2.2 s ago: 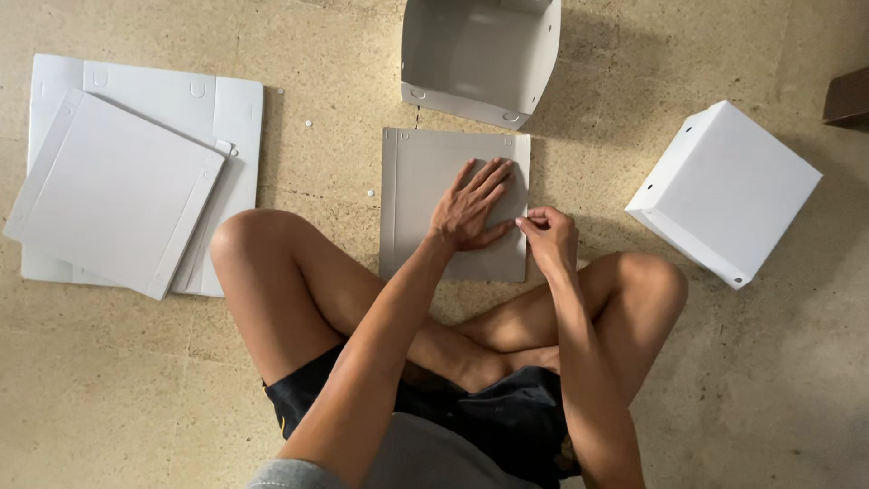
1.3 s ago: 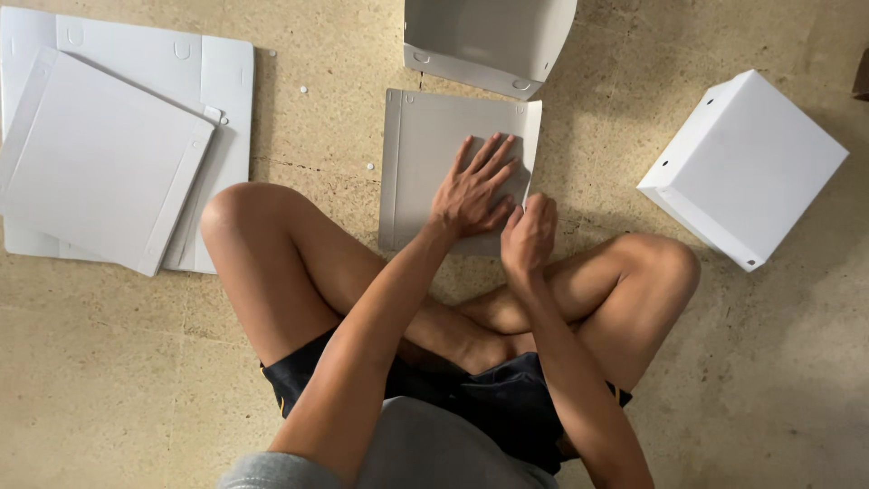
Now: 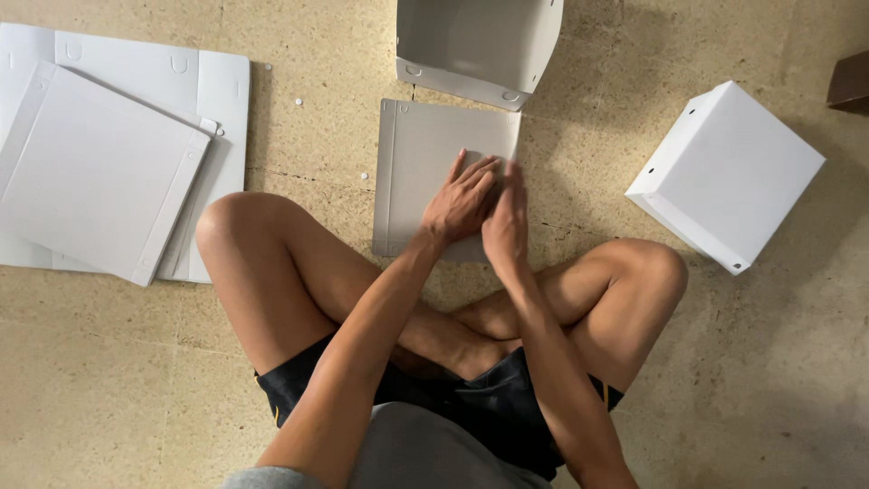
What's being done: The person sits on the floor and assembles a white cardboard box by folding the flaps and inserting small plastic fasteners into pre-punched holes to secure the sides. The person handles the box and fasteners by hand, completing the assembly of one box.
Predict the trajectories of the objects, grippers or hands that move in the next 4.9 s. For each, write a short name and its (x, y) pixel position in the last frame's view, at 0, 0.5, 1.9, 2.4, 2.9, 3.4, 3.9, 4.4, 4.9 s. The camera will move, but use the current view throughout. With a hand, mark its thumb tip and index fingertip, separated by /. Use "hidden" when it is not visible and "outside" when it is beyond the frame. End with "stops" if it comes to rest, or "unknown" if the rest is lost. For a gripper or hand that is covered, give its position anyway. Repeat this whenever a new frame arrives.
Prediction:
left hand: (496, 195)/(498, 181) (485, 210)/(491, 158) (506, 202)/(521, 167) (512, 212)/(522, 167) (507, 212)/(514, 165) (494, 210)/(504, 156) (408, 187)/(375, 166) (390, 165)/(388, 153) (425, 173)/(412, 134)
right hand: (500, 204)/(510, 163) (494, 158)/(501, 126) (516, 221)/(503, 213) (503, 255)/(501, 237) (491, 255)/(496, 232) (507, 163)/(513, 139) (420, 186)/(427, 147) (423, 163)/(425, 127) (437, 155)/(429, 127)

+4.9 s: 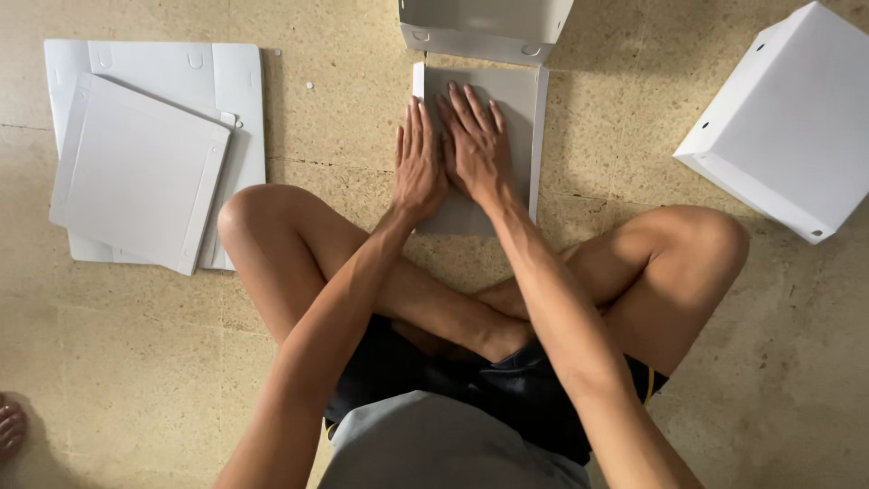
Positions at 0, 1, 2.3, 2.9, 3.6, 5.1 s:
grey-and-white cardboard box lid: (475, 149) (475, 150) (475, 153) (454, 182) (428, 184) (453, 186)
left hand: (439, 146)/(423, 105) (446, 153)/(424, 115) (422, 96)/(407, 65) (414, 91)/(418, 79) (440, 103)/(441, 105) (426, 106)/(442, 81)
right hand: (451, 126)/(441, 95) (453, 123)/(449, 88) (453, 128)/(452, 95) (425, 75)/(417, 61) (448, 101)/(444, 97) (494, 146)/(506, 125)

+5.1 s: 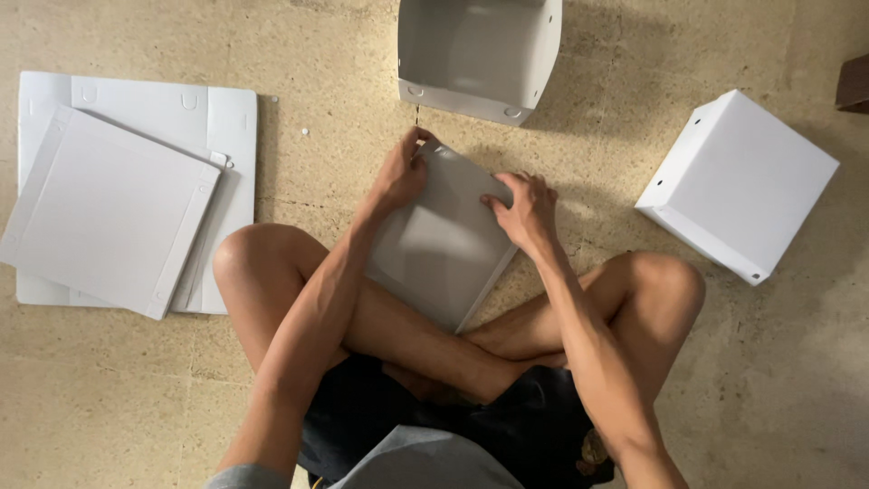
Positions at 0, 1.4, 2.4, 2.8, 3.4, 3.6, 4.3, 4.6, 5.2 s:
grey-and-white cardboard box lid: (445, 234) (435, 247) stops
left hand: (422, 161)/(437, 139) (430, 176)/(431, 167) (417, 198)/(434, 182) (420, 211)/(436, 189) (439, 228)/(460, 204) (437, 230)/(459, 204) (470, 232)/(500, 217) (441, 229)/(470, 202) (384, 179)/(388, 178)
right hand: (484, 198)/(495, 179) (506, 211)/(510, 196) (507, 212)/(508, 216) (487, 226)/(488, 211) (456, 244)/(475, 208) (470, 249)/(491, 215) (529, 235)/(530, 211) (457, 213)/(447, 191) (406, 209)/(397, 177)

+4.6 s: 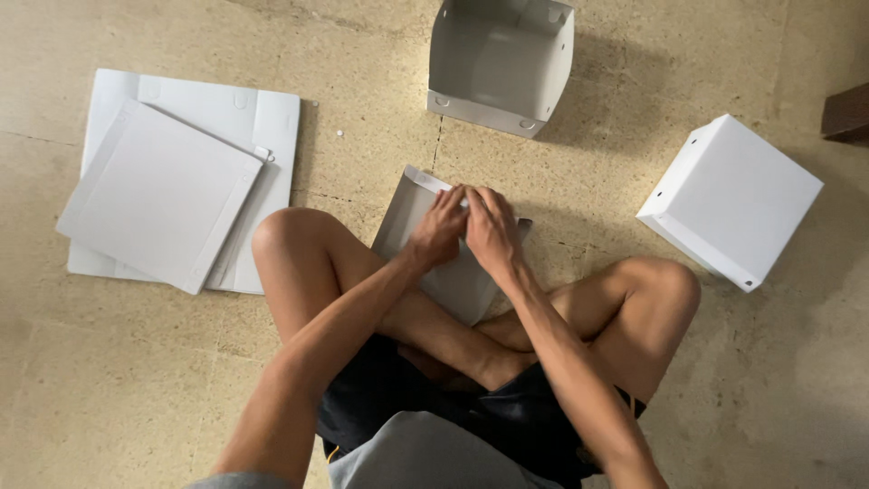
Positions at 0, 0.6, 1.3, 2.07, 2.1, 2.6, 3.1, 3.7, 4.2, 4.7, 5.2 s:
grey-and-white cardboard box lid: (449, 246) (449, 249) (448, 244) (446, 236) (447, 235) (469, 233) (470, 226) (488, 229) (480, 244) (487, 242) (489, 236)
left hand: (455, 229)/(483, 204) (407, 179)/(410, 179) (416, 162)/(419, 163) (416, 173)/(426, 149) (417, 172)/(427, 148) (433, 165)/(445, 162) (431, 157)/(438, 155) (449, 134)/(458, 127) (459, 151)/(465, 146) (457, 157)/(474, 153) (469, 154)/(482, 146)
right hand: (472, 211)/(464, 191) (426, 207)/(419, 176) (423, 203)/(420, 175) (519, 211)/(511, 202) (521, 207)/(512, 200) (531, 183)/(528, 175) (444, 157)/(446, 164) (480, 140)/(475, 141) (486, 158)/(481, 161) (488, 158)/(481, 152) (483, 149)/(480, 150)

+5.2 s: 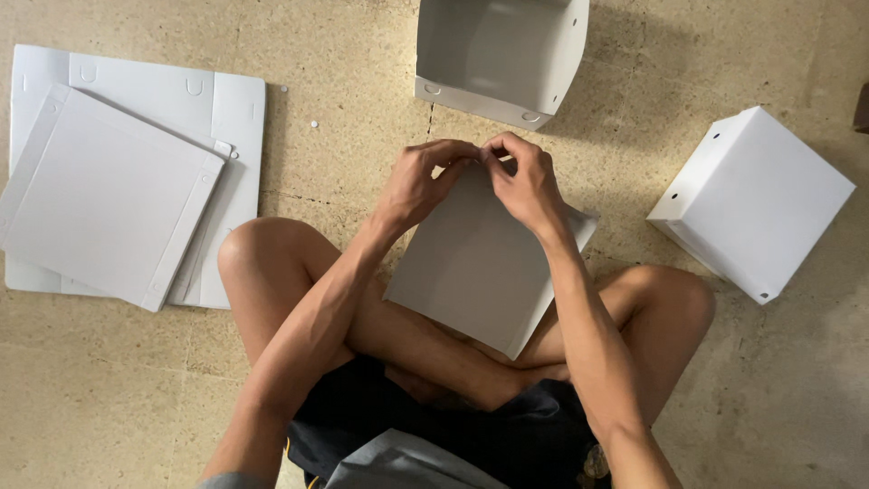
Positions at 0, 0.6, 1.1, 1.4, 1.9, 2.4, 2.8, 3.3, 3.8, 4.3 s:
grey-and-white cardboard box lid: (489, 255) (485, 252) (483, 245) (481, 247) (485, 255) (480, 260) (478, 260) (471, 267) (479, 265) (472, 227)
left hand: (466, 161)/(482, 153) (486, 162)/(480, 148) (458, 138)/(463, 137) (454, 140)/(456, 144) (471, 148)/(471, 151) (470, 159)/(469, 162) (465, 158)/(466, 160) (455, 160)/(458, 159) (467, 154)/(474, 152) (491, 160)/(496, 147)
right hand: (483, 152)/(479, 153) (483, 153)/(476, 152) (480, 154)/(477, 148) (479, 159)/(480, 158) (478, 170)/(478, 176) (471, 171)/(471, 177) (468, 170)/(471, 178) (473, 171)/(470, 172) (493, 164)/(491, 166) (512, 146)/(510, 146)

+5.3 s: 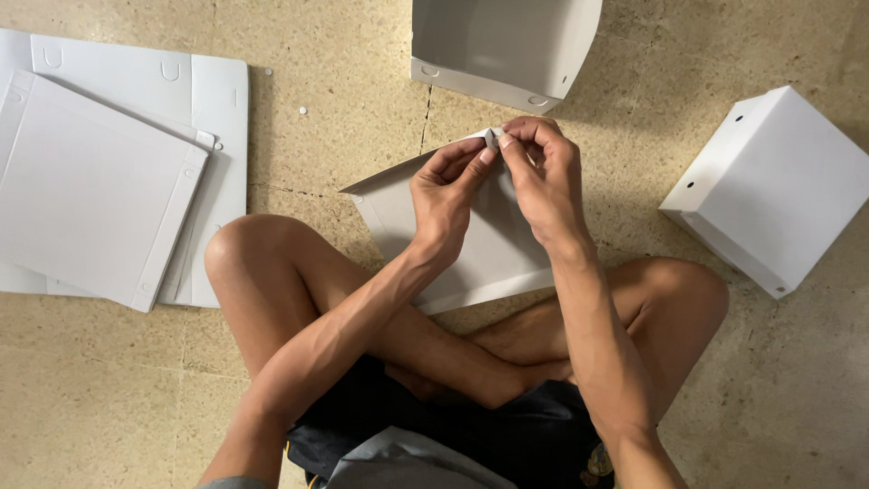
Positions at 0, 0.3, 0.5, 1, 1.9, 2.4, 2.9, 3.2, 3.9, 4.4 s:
grey-and-white cardboard box lid: (462, 223) (458, 222) (456, 222) (456, 224) (449, 222) (445, 221) (484, 218) (492, 212) (462, 219) (440, 234)
left hand: (491, 148)/(481, 137) (490, 147)/(479, 136) (490, 147)/(481, 135) (490, 150)/(485, 141) (482, 160)/(488, 133) (457, 124)/(464, 115) (444, 123)/(452, 131) (432, 143)/(433, 133) (442, 146)/(456, 127) (499, 172)/(501, 167)
right hand: (503, 138)/(504, 142) (499, 135)/(499, 142) (494, 138)/(496, 142) (488, 143)/(494, 144) (483, 151)/(482, 131) (465, 137)/(470, 132) (475, 151)/(481, 132) (568, 176)/(605, 146) (545, 161)/(541, 159) (527, 164)/(516, 167)

